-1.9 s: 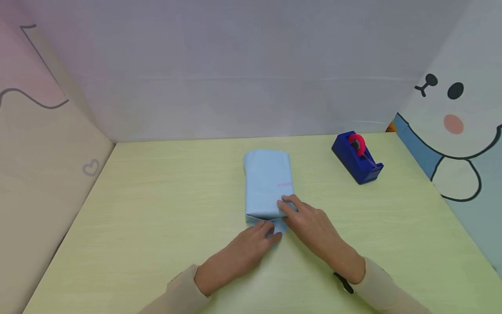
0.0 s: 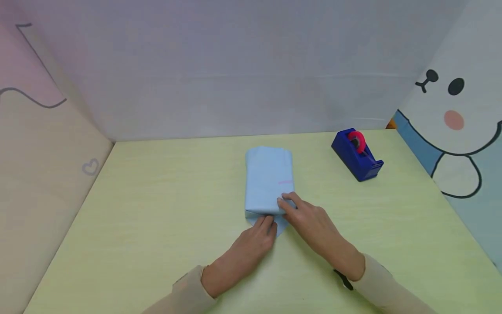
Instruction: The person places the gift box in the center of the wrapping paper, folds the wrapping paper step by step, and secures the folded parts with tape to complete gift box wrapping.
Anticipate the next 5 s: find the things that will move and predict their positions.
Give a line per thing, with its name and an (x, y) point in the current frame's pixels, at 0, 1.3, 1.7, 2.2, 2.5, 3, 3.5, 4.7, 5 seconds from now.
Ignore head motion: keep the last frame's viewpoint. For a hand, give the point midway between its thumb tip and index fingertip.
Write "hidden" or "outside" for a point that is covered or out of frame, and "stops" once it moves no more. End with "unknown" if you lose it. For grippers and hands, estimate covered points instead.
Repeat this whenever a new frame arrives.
left hand: (268, 229) (273, 234) (261, 223) (252, 227) (257, 232) (262, 230) (263, 227) (264, 213) (268, 213)

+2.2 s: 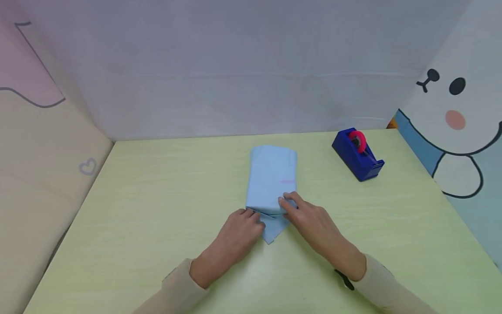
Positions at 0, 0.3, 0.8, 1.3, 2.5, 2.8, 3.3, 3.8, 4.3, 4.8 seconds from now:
left hand: (253, 228) (258, 232) (262, 230) (263, 227) (265, 213) (269, 213) (268, 211) (269, 209) (259, 198) (267, 204)

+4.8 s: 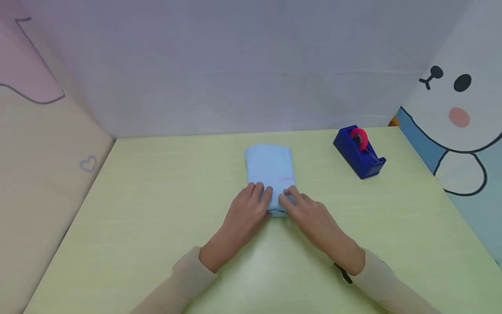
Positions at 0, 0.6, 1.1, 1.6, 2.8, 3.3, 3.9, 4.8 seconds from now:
right hand: (287, 204) (288, 206) (289, 205) (287, 209) (280, 208) (285, 203) (302, 191) (336, 173)

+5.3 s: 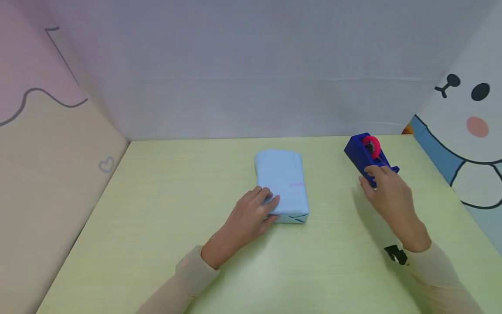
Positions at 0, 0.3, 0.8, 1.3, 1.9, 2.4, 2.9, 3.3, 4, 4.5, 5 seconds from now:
right hand: (362, 175) (372, 172) (388, 168) (388, 167) (389, 166) (390, 169) (397, 174) (394, 174) (390, 174) (390, 176) (388, 178)

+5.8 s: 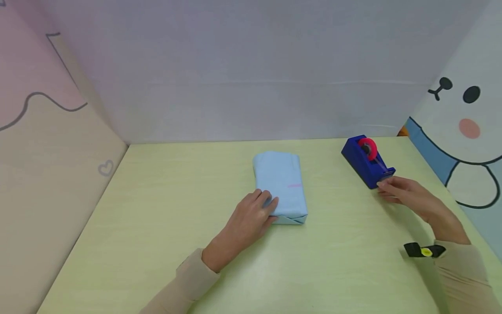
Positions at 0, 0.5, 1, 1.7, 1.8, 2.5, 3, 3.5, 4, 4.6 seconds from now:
piece of clear tape: (380, 182) (370, 186) (365, 188) (357, 190) (355, 190) (338, 200) (326, 207) (316, 213) (302, 221) (287, 223)
right hand: (377, 186) (367, 187) (363, 189) (358, 191) (355, 192) (339, 202) (327, 210) (318, 215) (303, 221) (289, 228)

